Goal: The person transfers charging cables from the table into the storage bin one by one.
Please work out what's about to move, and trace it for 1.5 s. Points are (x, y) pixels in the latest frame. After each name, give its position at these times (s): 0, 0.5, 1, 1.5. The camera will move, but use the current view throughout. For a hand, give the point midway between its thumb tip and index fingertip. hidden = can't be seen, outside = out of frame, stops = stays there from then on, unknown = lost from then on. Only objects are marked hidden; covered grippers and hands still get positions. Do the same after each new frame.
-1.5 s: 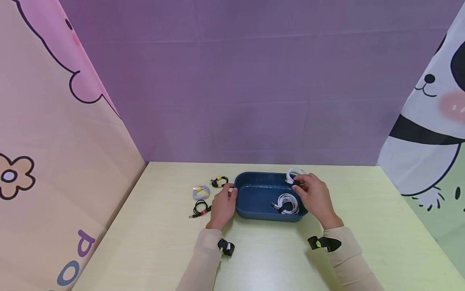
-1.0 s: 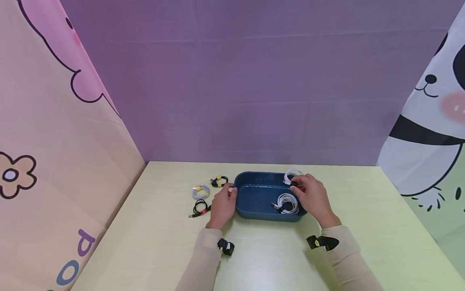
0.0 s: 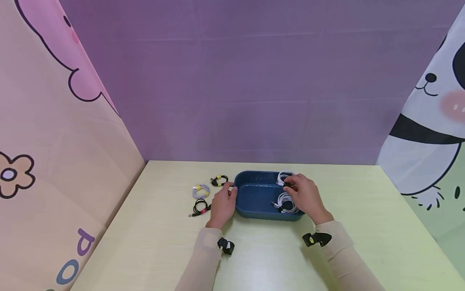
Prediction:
small white coiled cable with black tie: (286, 179) (282, 180) (279, 180) (275, 181)
right hand: (277, 184) (273, 186) (270, 186) (265, 186)

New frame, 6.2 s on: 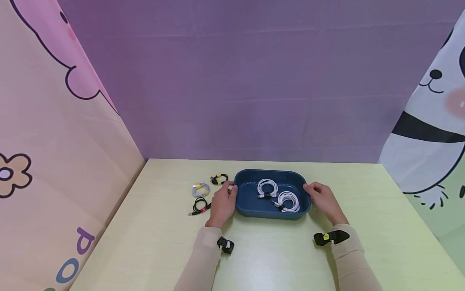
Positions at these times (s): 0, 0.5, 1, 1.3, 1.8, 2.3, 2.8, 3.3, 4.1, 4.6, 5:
left hand: (230, 183) (227, 182) (209, 183) (196, 188) (191, 199) (191, 202) (192, 202) (191, 202) (193, 200) (196, 197) (196, 194)

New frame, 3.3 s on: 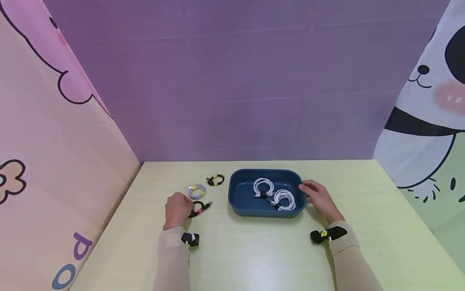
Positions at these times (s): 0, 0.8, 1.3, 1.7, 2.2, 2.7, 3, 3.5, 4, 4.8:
black coiled cable with red tie: (198, 209) (199, 208) (200, 206) (200, 202) (202, 198) (204, 195) (204, 194) (205, 193) (205, 192) (206, 190)
left hand: (187, 204) (189, 202) (192, 199) (192, 196) (194, 191) (196, 189) (196, 188) stops

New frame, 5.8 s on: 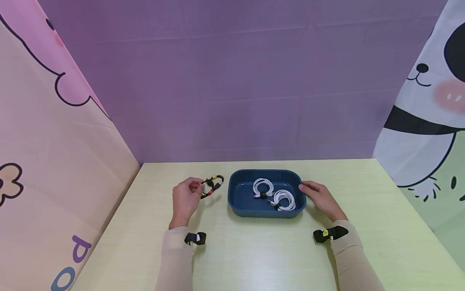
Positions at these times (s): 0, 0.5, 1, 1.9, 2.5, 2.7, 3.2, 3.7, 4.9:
black coiled cable with red tie: (208, 188) (211, 188) (214, 187) (220, 188) (222, 188) (223, 188) (226, 189) (228, 189) (233, 190)
left hand: (198, 182) (201, 182) (204, 181) (210, 182) (212, 181) (214, 181) (217, 181) (220, 181) (224, 182)

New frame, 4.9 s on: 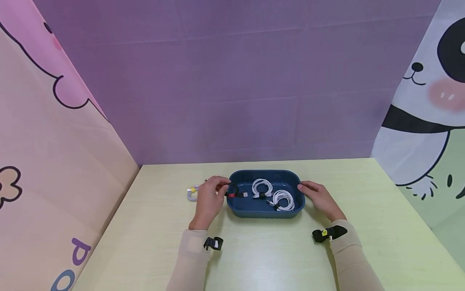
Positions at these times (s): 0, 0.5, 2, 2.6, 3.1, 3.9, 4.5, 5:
black coiled cable with red tie: (232, 191) (234, 192) (241, 196) (242, 198) (242, 200) (242, 202) stops
left hand: (223, 183) (225, 183) (233, 187) (235, 189) (236, 191) (235, 193) (236, 195) (237, 197)

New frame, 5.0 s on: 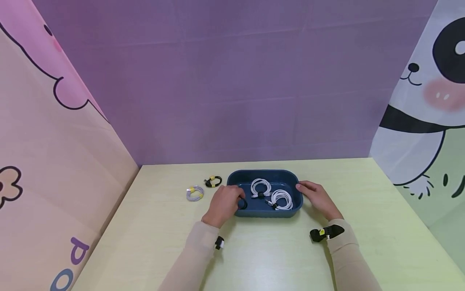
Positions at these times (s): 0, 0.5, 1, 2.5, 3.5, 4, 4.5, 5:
left hand: (235, 197) (235, 198) (236, 196) (236, 193) (198, 188) (195, 197) stops

